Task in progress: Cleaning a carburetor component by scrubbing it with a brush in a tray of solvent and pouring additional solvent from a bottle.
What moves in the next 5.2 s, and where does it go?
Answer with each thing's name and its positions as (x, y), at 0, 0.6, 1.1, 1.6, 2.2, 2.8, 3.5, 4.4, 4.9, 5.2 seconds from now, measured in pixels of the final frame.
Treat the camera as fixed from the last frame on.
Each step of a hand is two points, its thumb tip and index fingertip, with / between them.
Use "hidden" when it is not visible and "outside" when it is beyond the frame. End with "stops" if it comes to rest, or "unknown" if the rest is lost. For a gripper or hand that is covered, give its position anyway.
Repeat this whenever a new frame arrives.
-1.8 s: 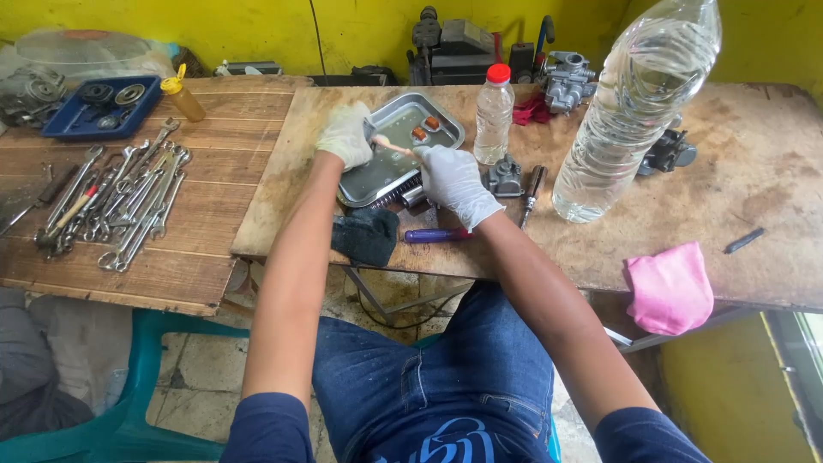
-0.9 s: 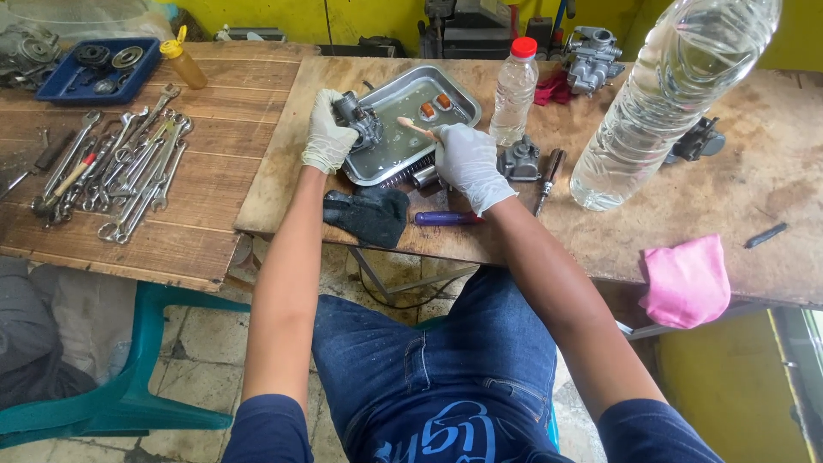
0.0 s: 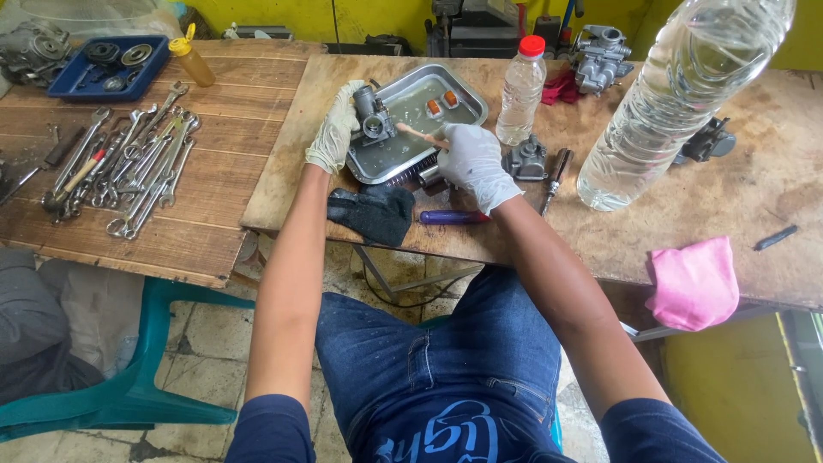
gray metal carburetor body: (373, 116) (376, 114) (375, 114) (377, 117) (378, 120) (382, 124) stops
peach toothbrush: (423, 136) (426, 119) (423, 122) (417, 133) (421, 132) (411, 133) (411, 136) (421, 141) (404, 132) (404, 134)
left hand: (367, 129)/(368, 85) (363, 125)/(366, 79) (363, 123)/(365, 78) (361, 129)/(367, 87) (371, 129)/(368, 100) (378, 135)/(371, 102) (383, 137)/(373, 105) (384, 140)/(375, 106) stops
right hand: (439, 153)/(439, 142) (450, 136)/(443, 124) (453, 135)/(446, 122) (432, 140)/(435, 133) (436, 140)/(433, 131) (428, 145)/(425, 141) (428, 152)/(433, 144) (419, 150)/(408, 139) (421, 140)/(422, 136) (421, 145)/(423, 146)

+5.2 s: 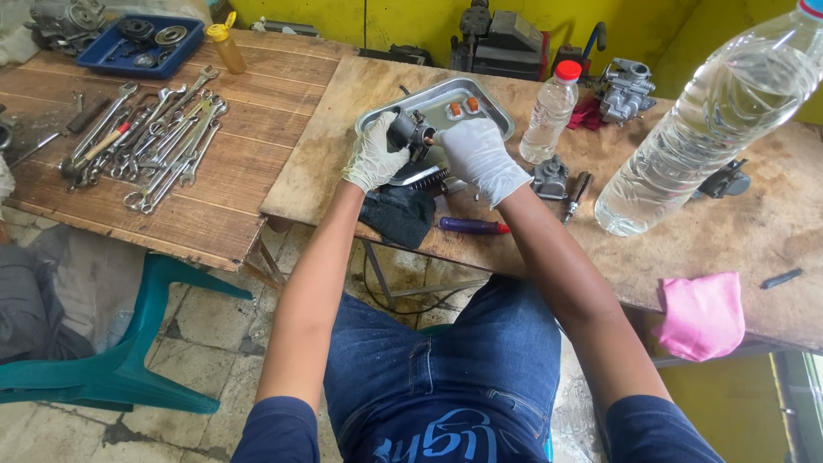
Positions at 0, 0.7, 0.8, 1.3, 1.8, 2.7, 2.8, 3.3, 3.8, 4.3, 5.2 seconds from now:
peach toothbrush: (431, 139) (440, 139) (442, 139) (436, 139) (470, 125) (471, 122) (469, 125) (468, 137) (462, 115) (444, 142) (432, 153)
left hand: (412, 148)/(404, 114) (412, 147)/(402, 112) (410, 148)/(401, 115) (410, 148)/(401, 113) (406, 142)/(395, 104) (423, 147)/(408, 122) (422, 145)/(406, 122) (420, 149)/(406, 123) (411, 139)/(397, 121) (402, 137)/(389, 126) (398, 131)/(392, 127)
right hand: (445, 151)/(447, 152) (449, 145)/(444, 137) (452, 148)/(451, 141) (449, 143)/(454, 145) (493, 137)/(483, 130) (486, 142)/(482, 129) (483, 143)/(481, 135) (480, 147)/(478, 146) (489, 140)/(483, 126) (471, 164)/(470, 157) (453, 176)/(440, 158)

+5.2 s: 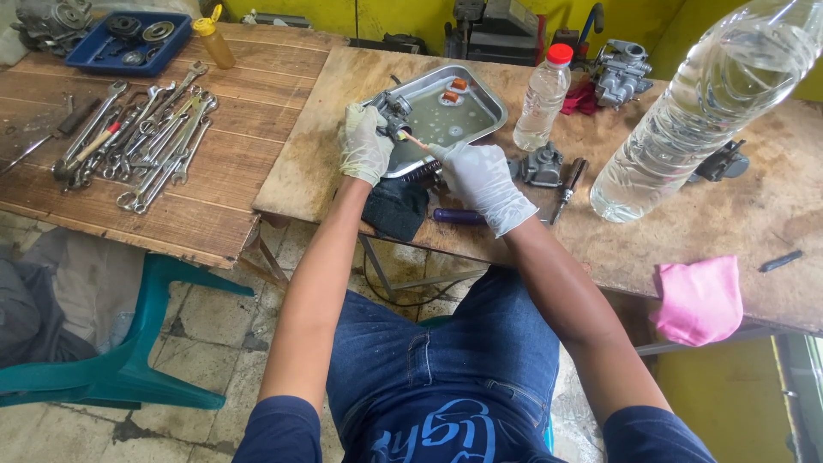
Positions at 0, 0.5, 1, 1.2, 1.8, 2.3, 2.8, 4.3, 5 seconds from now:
peach toothbrush: (422, 144) (426, 150) (422, 143) (421, 138) (414, 134) (445, 135) (440, 117) (432, 108) (414, 124)
right hand: (444, 167)/(431, 149) (443, 160)/(451, 165) (441, 162)/(437, 157) (435, 153)/(432, 147) (429, 152)/(418, 138) (468, 149)/(462, 139) (455, 138)/(450, 124) (451, 127)/(443, 115) (439, 146)/(433, 137)

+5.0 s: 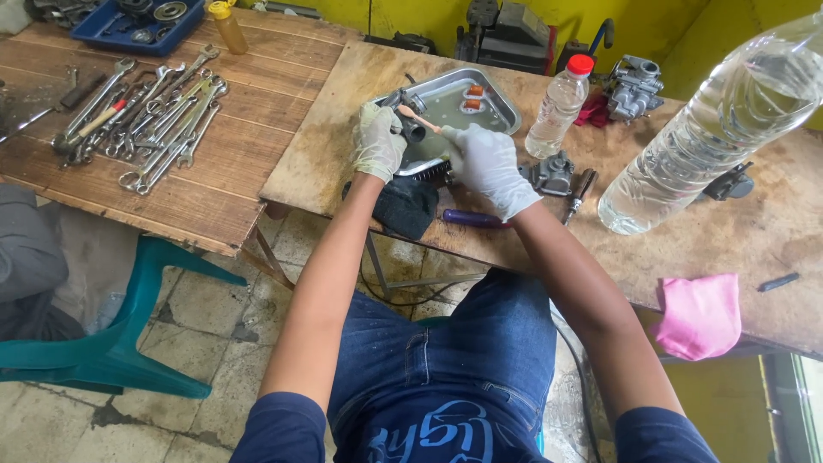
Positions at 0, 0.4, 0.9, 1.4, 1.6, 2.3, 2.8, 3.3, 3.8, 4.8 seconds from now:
peach toothbrush: (428, 125) (444, 127) (460, 138) (452, 122) (453, 124) (465, 131) (460, 118) (431, 125) (433, 129) (457, 136)
left hand: (399, 123)/(396, 120) (401, 128)/(397, 123) (401, 134)/(400, 128) (400, 127)/(400, 123) (399, 130)/(398, 124) (400, 132)/(399, 126) (399, 131)/(393, 115) (399, 133)/(392, 110) (401, 135)/(393, 110) (400, 128)/(392, 103)
right hand: (452, 148)/(446, 138) (475, 144)/(467, 132) (479, 148)/(476, 141) (476, 137)/(469, 127) (478, 138)/(471, 128) (481, 143)/(483, 141) (479, 136)/(473, 129) (459, 147)/(446, 131) (459, 149)/(451, 135) (482, 150)/(480, 142)

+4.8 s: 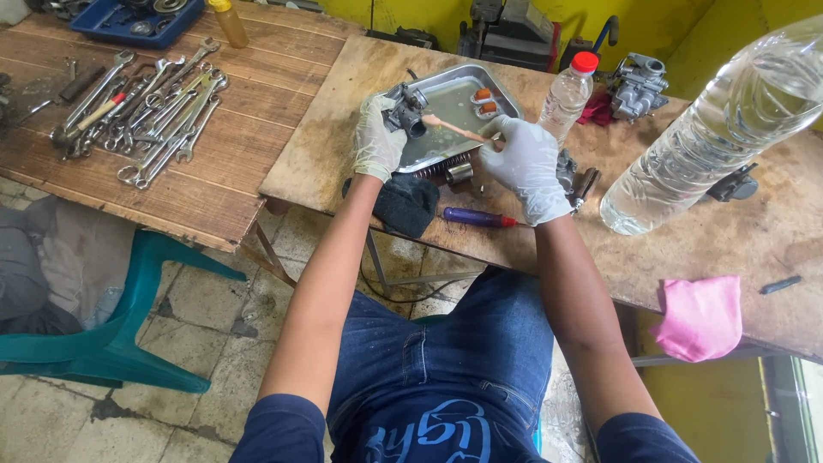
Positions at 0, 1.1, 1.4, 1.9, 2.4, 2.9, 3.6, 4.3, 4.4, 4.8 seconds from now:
peach toothbrush: (459, 131) (435, 140) (436, 137) (433, 136) (436, 138) (436, 146) (433, 144) (442, 139) stops
right hand: (484, 146)/(482, 137) (455, 163)/(442, 145) (457, 155)/(443, 139) (449, 155)/(445, 148) (456, 161)/(447, 146) (451, 166)/(442, 149) (452, 174)/(455, 169) (458, 158)/(460, 152) (461, 161)/(459, 156) (454, 153)/(450, 152)

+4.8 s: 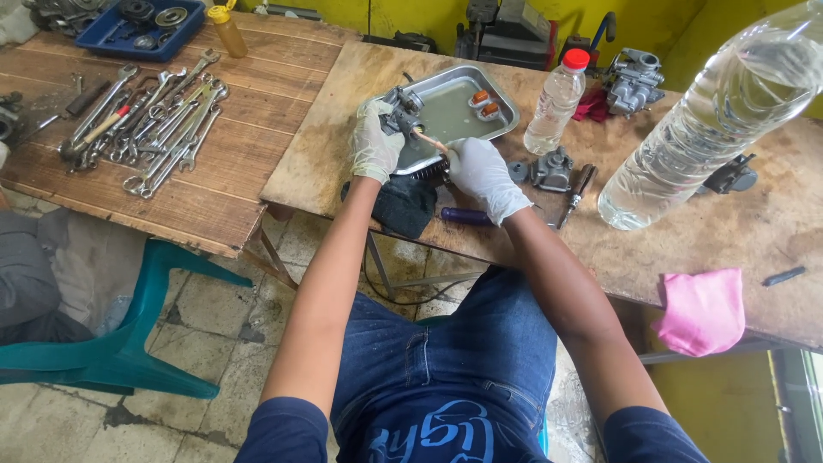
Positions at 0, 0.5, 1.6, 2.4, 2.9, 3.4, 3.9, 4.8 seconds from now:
peach toothbrush: (435, 143) (431, 138) (429, 146) (430, 144) (457, 143) (451, 114) (424, 123) (467, 104)
right hand: (450, 155)/(446, 153) (449, 155)/(438, 145) (439, 159)/(433, 149) (447, 163)/(435, 150) (481, 159)/(477, 148) (464, 133)/(457, 122) (444, 141)/(439, 131) (483, 130)/(477, 118)

